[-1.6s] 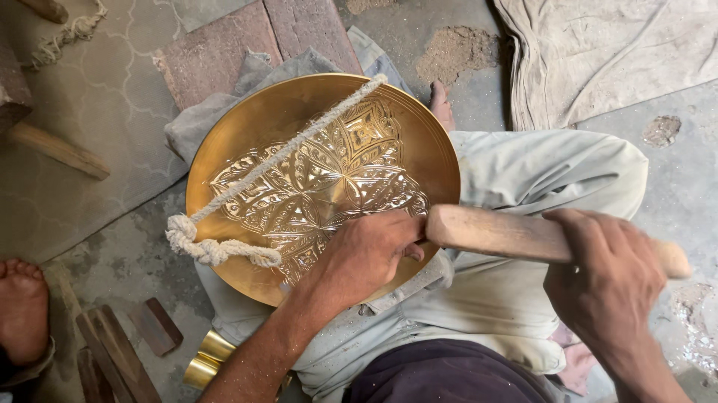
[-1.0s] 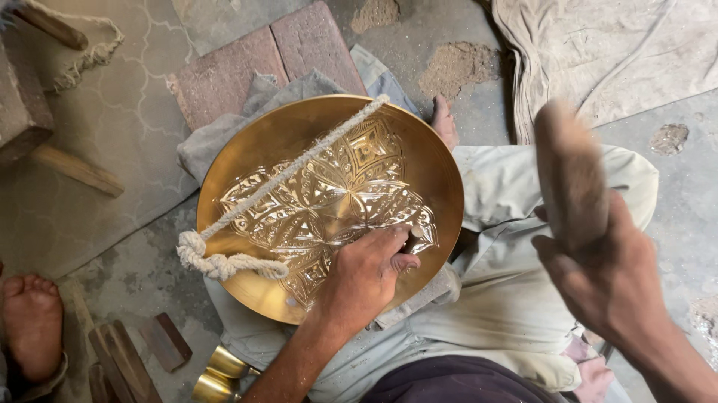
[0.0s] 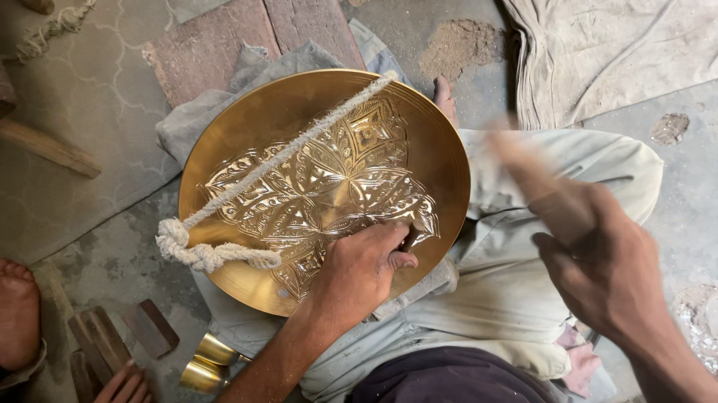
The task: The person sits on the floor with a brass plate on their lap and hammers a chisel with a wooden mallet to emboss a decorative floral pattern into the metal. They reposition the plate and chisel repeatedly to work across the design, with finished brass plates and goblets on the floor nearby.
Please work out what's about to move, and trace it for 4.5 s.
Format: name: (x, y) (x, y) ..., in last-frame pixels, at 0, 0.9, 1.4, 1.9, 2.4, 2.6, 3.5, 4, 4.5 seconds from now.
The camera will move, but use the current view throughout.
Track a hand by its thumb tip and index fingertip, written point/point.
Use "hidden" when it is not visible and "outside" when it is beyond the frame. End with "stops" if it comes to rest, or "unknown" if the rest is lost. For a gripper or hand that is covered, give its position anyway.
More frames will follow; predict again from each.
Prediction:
long wooden mallet stick: (576, 222) (543, 259) (534, 286) (516, 302) (577, 213) (534, 204) (429, 189) (438, 176) (449, 182)
small engraving chisel: (411, 236) (417, 247) (414, 257) (402, 272) (247, 316) (288, 300) (302, 276) (304, 270) (304, 285)
left hand: (413, 259)/(407, 237) (391, 261)/(416, 240) (396, 270)/(409, 257) (379, 278)/(405, 266) (275, 303)/(256, 304) (308, 286)/(290, 290) (324, 273)/(307, 278) (328, 274)/(306, 274) (324, 286)/(296, 272)
right hand: (551, 238)/(563, 196) (545, 281)/(563, 238) (521, 308)/(542, 268) (520, 318)/(526, 282) (531, 254)/(565, 209) (510, 232)/(532, 179) (422, 182)/(360, 152) (440, 177)/(383, 142) (428, 179)/(381, 155)

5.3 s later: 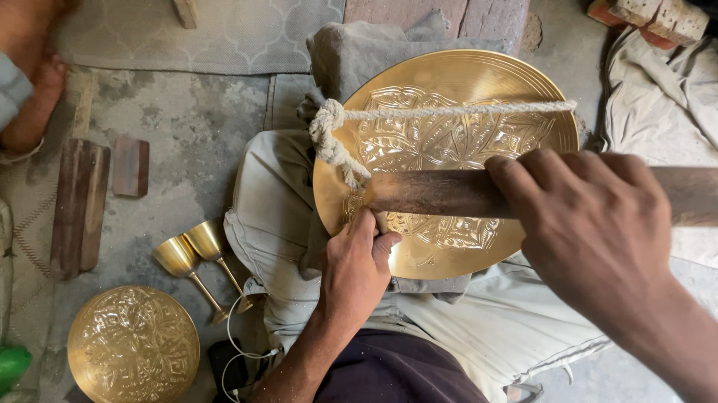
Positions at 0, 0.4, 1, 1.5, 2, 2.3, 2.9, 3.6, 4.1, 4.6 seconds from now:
long wooden mallet stick: (544, 195) (510, 176) (524, 193) (508, 200) (502, 206) (505, 206) (506, 212) (625, 287) (624, 332) (602, 293)
small engraving chisel: (379, 221) (377, 225) (376, 233) (372, 241) (371, 250) (374, 259) (380, 241) (390, 216) (485, 230) (488, 242)
left hand: (399, 234)/(380, 226) (396, 238)/(378, 230) (395, 242)/(376, 239) (394, 245)/(374, 246) (397, 252)/(377, 258) (394, 255)/(376, 259) (397, 259)/(379, 259) (412, 222)/(399, 198) (470, 238)/(494, 222) (469, 243)/(495, 239)
right hand: (534, 195)/(505, 159) (524, 191)/(507, 155) (517, 185)/(484, 161) (494, 185)/(470, 159) (479, 191)/(461, 165) (475, 202)/(455, 174) (470, 207)/(447, 173) (592, 299)/(630, 266) (580, 326)/(618, 316) (573, 293)/(599, 268)

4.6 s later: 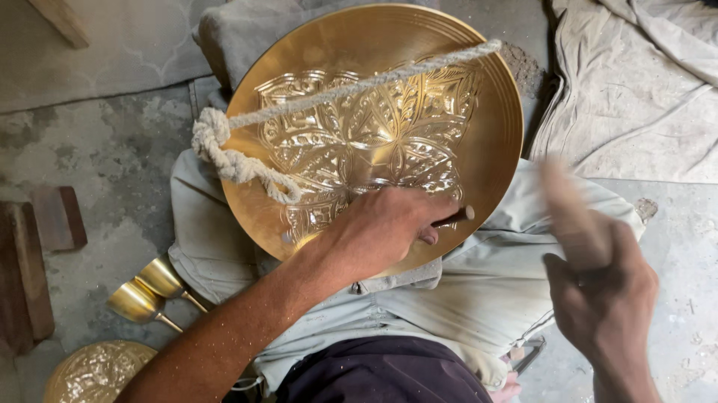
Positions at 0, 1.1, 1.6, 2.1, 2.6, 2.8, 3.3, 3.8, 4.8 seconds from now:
long wooden mallet stick: (589, 249) (565, 232) (543, 252) (543, 267) (540, 287) (528, 290) (536, 309) (566, 250) (428, 168)
small engraving chisel: (450, 218) (423, 219) (423, 227) (427, 225) (426, 231) (419, 231) (419, 241) (271, 225) (308, 226)
left hand: (429, 224)/(457, 213) (411, 240)/(420, 213) (417, 243)/(425, 216) (416, 245)/(423, 219) (408, 243)/(416, 227) (403, 244)/(419, 229) (391, 244)/(414, 238) (301, 219)/(283, 212) (333, 227)/(311, 230)
right hand: (556, 254)/(581, 221) (550, 251)/(562, 215) (538, 264)/(554, 224) (532, 281)/(547, 243) (510, 296)/(537, 263) (511, 300)/(534, 267) (498, 318)/(526, 282) (527, 268)/(560, 234) (453, 165)/(417, 121)

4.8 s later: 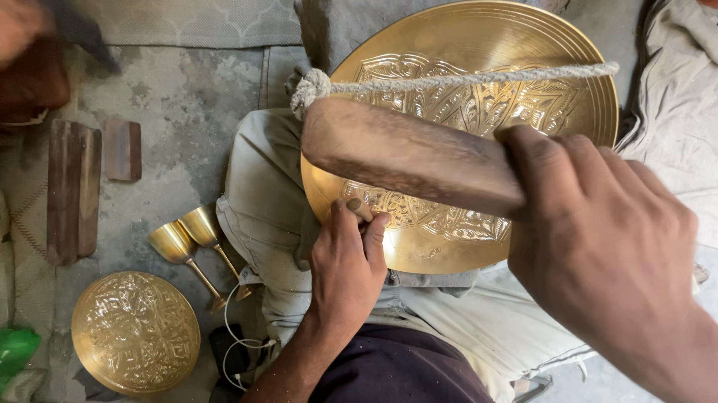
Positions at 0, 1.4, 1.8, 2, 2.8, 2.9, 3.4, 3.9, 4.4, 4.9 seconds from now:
long wooden mallet stick: (510, 181) (535, 176) (535, 167) (529, 163) (550, 186) (544, 183) (545, 187) (530, 178) (510, 173) (492, 186)
small engraving chisel: (363, 212) (381, 209) (358, 210) (365, 208) (384, 209) (385, 211) (381, 213) (379, 220) (372, 224) (344, 228)
left hand: (387, 218)/(365, 216) (400, 223)/(377, 214) (384, 213)/(363, 209) (388, 213)/(365, 211) (403, 219)/(383, 218) (404, 219)/(383, 218) (403, 223)/(383, 217) (399, 225)/(377, 226) (396, 228)/(374, 232) (397, 239)/(374, 246)
right hand: (536, 184)/(513, 135) (537, 182)/(521, 127) (559, 196)/(547, 123) (538, 191)/(539, 113) (562, 194)/(535, 132) (559, 189)/(533, 139) (554, 189)/(525, 141) (532, 184)/(505, 141) (520, 178)/(495, 126) (508, 184)/(474, 141)

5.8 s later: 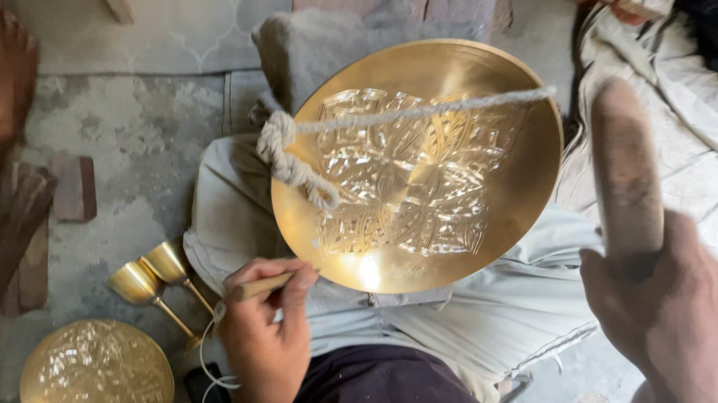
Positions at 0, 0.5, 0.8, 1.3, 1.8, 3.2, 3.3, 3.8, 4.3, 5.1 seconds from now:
long wooden mallet stick: (634, 241) (586, 318) (590, 355) (587, 383) (612, 278) (536, 240) (537, 241) (527, 242) (545, 264) (615, 289)
small engraving chisel: (273, 283) (274, 284) (222, 328) (343, 328) (381, 253) (379, 261) (381, 262) (388, 267) (392, 263) (403, 241)
left hand: (306, 274)/(281, 269) (301, 291)/(273, 269) (255, 325)/(223, 309) (361, 329)/(342, 301) (405, 261)/(387, 252) (404, 264)/(384, 254) (406, 266)/(386, 257) (415, 271)/(395, 265) (413, 269)/(398, 266) (411, 263)/(404, 229)
right hand: (588, 258)/(627, 234) (563, 305)/(567, 309) (568, 340)/(575, 340) (562, 370)/(569, 366) (565, 292)/(615, 247) (535, 237)/(520, 198) (542, 239)/(520, 203) (542, 232)/(524, 187) (556, 280)/(535, 239) (559, 290)/(598, 260)

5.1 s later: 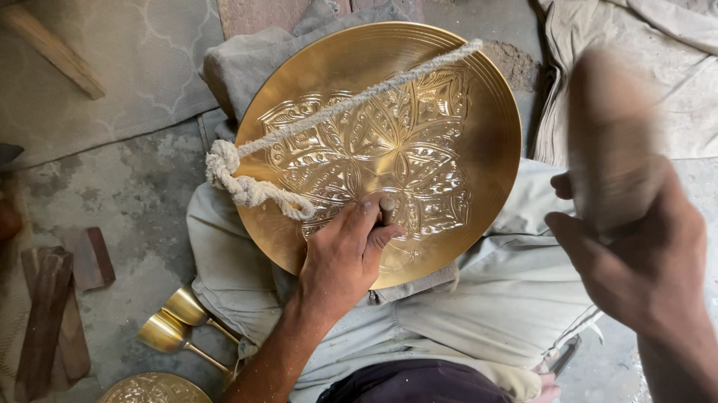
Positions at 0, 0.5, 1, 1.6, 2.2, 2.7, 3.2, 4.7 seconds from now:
long wooden mallet stick: (617, 196) (569, 198) (548, 222) (551, 270) (541, 279) (561, 210) (487, 196) (515, 214)
small engraving chisel: (386, 210) (400, 218) (409, 223) (421, 230) (425, 237) (363, 232) (363, 246) hidden
left hand: (401, 230)/(384, 197) (403, 240)/(400, 212) (396, 237)/(412, 207) (388, 240)/(417, 219) (395, 237)/(415, 227) (387, 231)/(369, 224) (387, 243)/(368, 242) (372, 249)/(362, 244)
right hand: (558, 215)/(591, 171) (551, 218)/(549, 184) (542, 233)/(540, 202) (549, 278)/(548, 240) (538, 290)/(544, 255) (548, 221)/(563, 180) (519, 201)/(483, 161) (532, 205)/(495, 170)

